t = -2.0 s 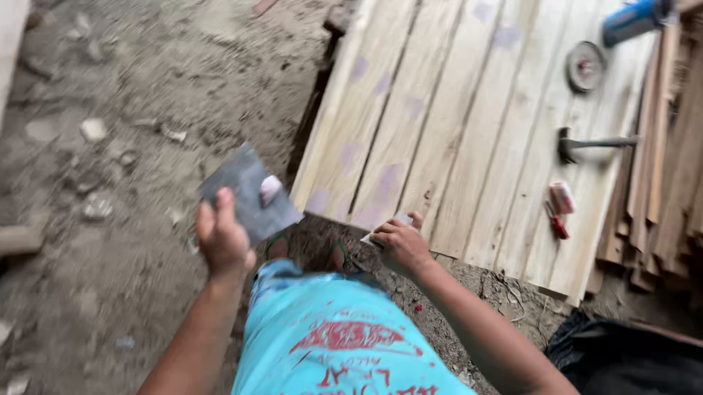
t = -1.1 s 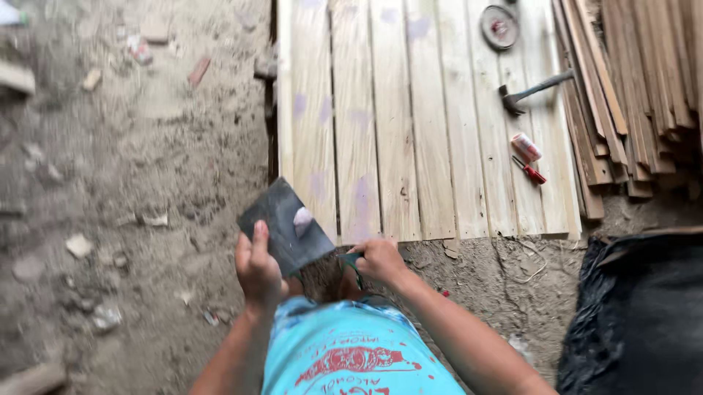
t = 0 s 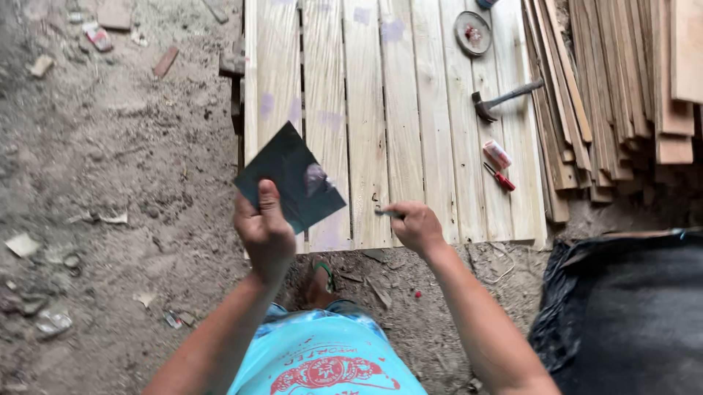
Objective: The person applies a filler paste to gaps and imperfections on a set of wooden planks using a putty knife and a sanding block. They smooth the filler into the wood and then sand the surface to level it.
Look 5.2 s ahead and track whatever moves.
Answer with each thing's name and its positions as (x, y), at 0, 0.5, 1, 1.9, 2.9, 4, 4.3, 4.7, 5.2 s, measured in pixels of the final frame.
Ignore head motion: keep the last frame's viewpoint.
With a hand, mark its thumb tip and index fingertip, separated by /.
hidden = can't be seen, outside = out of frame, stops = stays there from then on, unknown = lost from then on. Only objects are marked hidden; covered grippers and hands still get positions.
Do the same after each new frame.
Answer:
large square metal putty plate: (290, 179) (239, 221) (233, 219) (355, 220) (325, 170) (323, 203) (325, 201) (323, 203) (333, 192)
small metal putty scraper: (387, 213) (373, 221) (374, 225) (425, 241) (420, 164) (386, 109) (380, 93) (386, 79) (389, 157)
left hand: (265, 185)/(275, 182) (213, 224)/(224, 220) (208, 226)/(219, 224) (330, 218)/(336, 211) (305, 169)/(309, 171) (308, 205)/(300, 195) (310, 202)/(302, 191) (306, 207)/(298, 195) (308, 200)/(310, 196)
right hand: (397, 214)/(383, 209) (382, 232)/(370, 220) (381, 232)/(372, 223) (422, 257)/(426, 232) (426, 164)/(412, 164) (390, 121)/(376, 120) (382, 102)/(372, 104) (388, 85)/(376, 86) (401, 163)/(392, 141)

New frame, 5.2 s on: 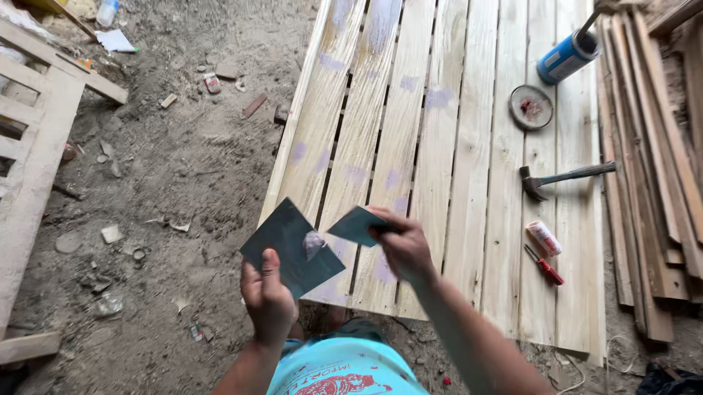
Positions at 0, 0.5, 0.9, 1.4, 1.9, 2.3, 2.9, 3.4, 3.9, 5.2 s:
large square metal putty plate: (292, 250) (336, 274) (317, 253) (335, 214) (263, 184) (218, 244) (200, 267) (194, 271) (202, 275) (314, 234)
small metal putty scraper: (359, 226) (401, 268) (349, 315) (369, 236) (394, 155) (371, 169) (393, 152) (363, 188) (373, 175) (392, 247)
left hand: (261, 253)/(269, 249) (317, 253)/(330, 244) (296, 242)/(309, 227) (321, 209)/(329, 204) (243, 182)/(251, 186) (196, 244)/(202, 235) (177, 271)/(184, 261) (174, 276)/(180, 266) (177, 279)/(182, 267) (291, 248)/(298, 244)
right hand: (373, 235)/(363, 212) (413, 253)/(406, 235) (337, 280)/(353, 235) (379, 250)/(360, 233) (401, 156)/(390, 154) (379, 180)/(373, 175) (396, 152)/(386, 150) (376, 195)/(364, 188) (372, 192)/(365, 192) (395, 272)/(397, 252)

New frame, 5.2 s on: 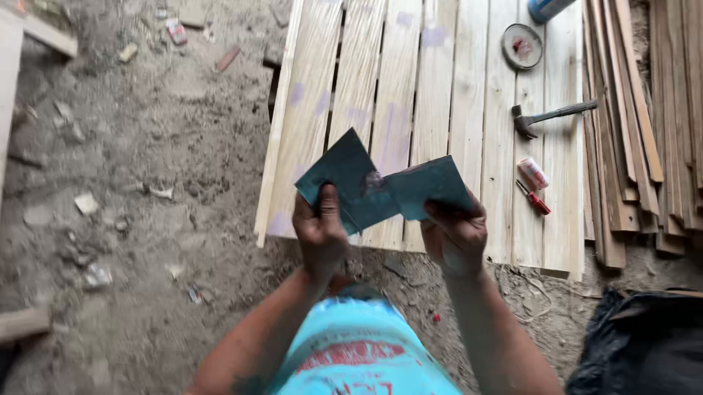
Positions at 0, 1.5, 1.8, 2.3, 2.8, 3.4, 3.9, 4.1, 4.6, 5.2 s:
large square metal putty plate: (348, 183) (313, 243) (293, 240) (269, 282) (338, 364) outside (359, 385) (368, 369) (364, 319) (451, 253)
small metal putty scraper: (428, 190) (396, 206) (388, 230) (383, 234) (403, 243) (397, 265) (416, 264) (413, 258) (462, 294) (484, 274)
left hand: (327, 199)/(331, 194) (297, 237)/(304, 232) (278, 237)/(285, 234) (251, 288)/(255, 281) (324, 383)/(316, 369) outside outside/(341, 393) (356, 386)/(351, 375) (380, 303)/(370, 296) (437, 264)/(436, 252)
right hand: (431, 214)/(435, 194) (396, 218)/(383, 202) (399, 245)/(383, 231) (406, 238)/(383, 234) (409, 254)/(393, 260) (401, 262)/(389, 272) (430, 280)/(406, 279) (428, 263)/(410, 269) (476, 281)/(470, 278) (485, 218)/(447, 209)

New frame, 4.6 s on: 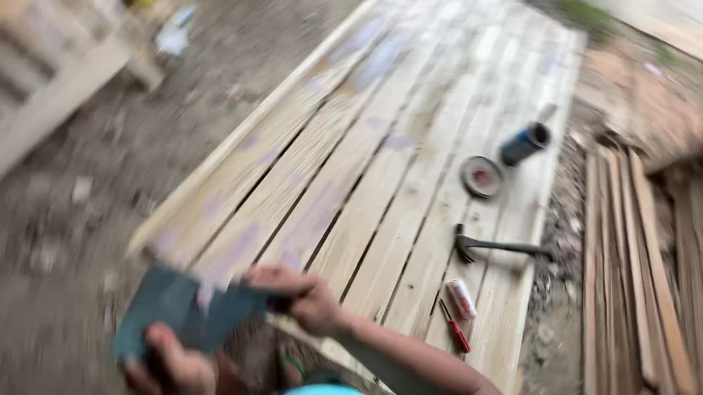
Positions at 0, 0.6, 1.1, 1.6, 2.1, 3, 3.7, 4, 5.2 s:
large square metal putty plate: (174, 315) (288, 285) (246, 283) (111, 330) (134, 321) (233, 227) (164, 160) (173, 156) (186, 179)
small metal putty scraper: (242, 304) (274, 294) (300, 285) (260, 294) (248, 313) (272, 247) (270, 236) (255, 268) (221, 218)
left hand: (199, 306)/(203, 302) (263, 284)/(275, 277) (225, 279)/(237, 279) (78, 340)/(94, 333) (99, 332)/(114, 324) (216, 223)/(226, 226) (148, 152)/(159, 149) (157, 141)/(166, 146) (173, 164)/(189, 165)
right hand: (273, 307)/(257, 290) (320, 253)/(300, 235) (312, 298)/(287, 297) (257, 304)/(250, 302) (255, 318)/(239, 314) (281, 266)/(268, 257) (263, 254)/(266, 234) (253, 270)/(259, 259) (218, 241)/(215, 216)

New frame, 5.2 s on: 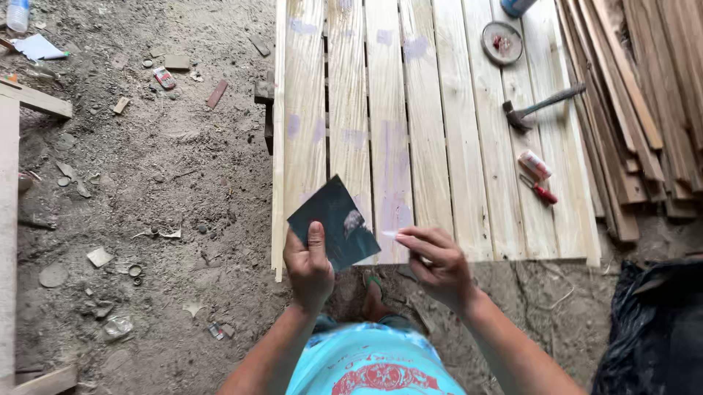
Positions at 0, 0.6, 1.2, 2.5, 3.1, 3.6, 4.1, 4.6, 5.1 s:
large square metal putty plate: (334, 225) (246, 239) (271, 259) (563, 207) (482, 178) (329, 321) (441, 370) (467, 390) (481, 386)
small metal putty scraper: (395, 235) (351, 202) (340, 225) (615, 217) (473, 250) (474, 253) (468, 255) (480, 253) (486, 267)
left hand: (316, 221)/(321, 211) (226, 241)/(235, 239) (249, 263)/(255, 260) (557, 204)/(553, 199) (472, 189)/(470, 187) (318, 330)/(319, 322) (441, 392)/(426, 382) outside outside
right hand: (408, 253)/(394, 237) (361, 210)/(350, 200) (353, 235)/(334, 226) (615, 229)/(618, 220) (484, 248)/(476, 249) (487, 274)/(471, 271) (470, 265)/(464, 266) (489, 266)/(482, 268) (491, 265)/(483, 274)

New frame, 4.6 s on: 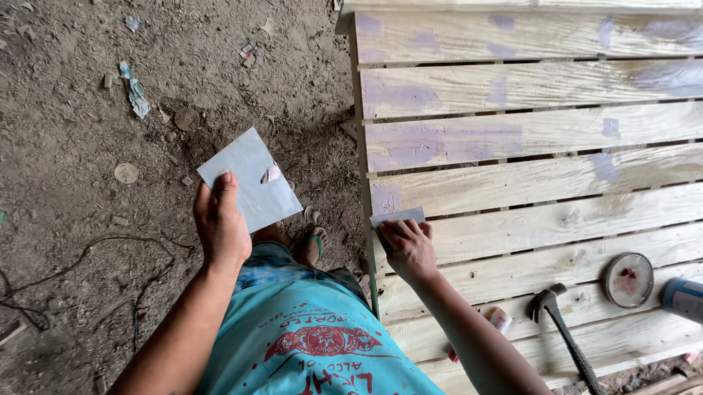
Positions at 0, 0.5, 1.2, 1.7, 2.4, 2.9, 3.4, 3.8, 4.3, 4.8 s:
large square metal putty plate: (249, 182) (260, 183) (426, 166) (435, 174) (384, 100) (391, 83) (406, 82) (491, 176) (537, 297) (628, 305)
small metal putty scraper: (398, 221) (386, 218) (493, 218) (568, 199) (476, 180) (444, 188) (491, 178) (516, 181) (562, 325) (625, 377)
left hand: (227, 177)/(231, 171) (235, 185)/(241, 180) (413, 168)/(410, 167) (437, 169)/(424, 172) (379, 91)/(368, 101) (389, 64)/(383, 74) (406, 63)/(403, 73) (501, 151)/(511, 156) (559, 276)/(563, 283) (626, 295)/(628, 284)
right hand: (384, 236)/(380, 227) (389, 225)/(378, 216) (489, 249)/(492, 220) (558, 200)/(569, 186) (482, 179)/(481, 173) (452, 195)/(454, 194) (499, 185)/(497, 188) (552, 164)/(541, 153) (619, 339)/(585, 291) (610, 386)/(636, 380)

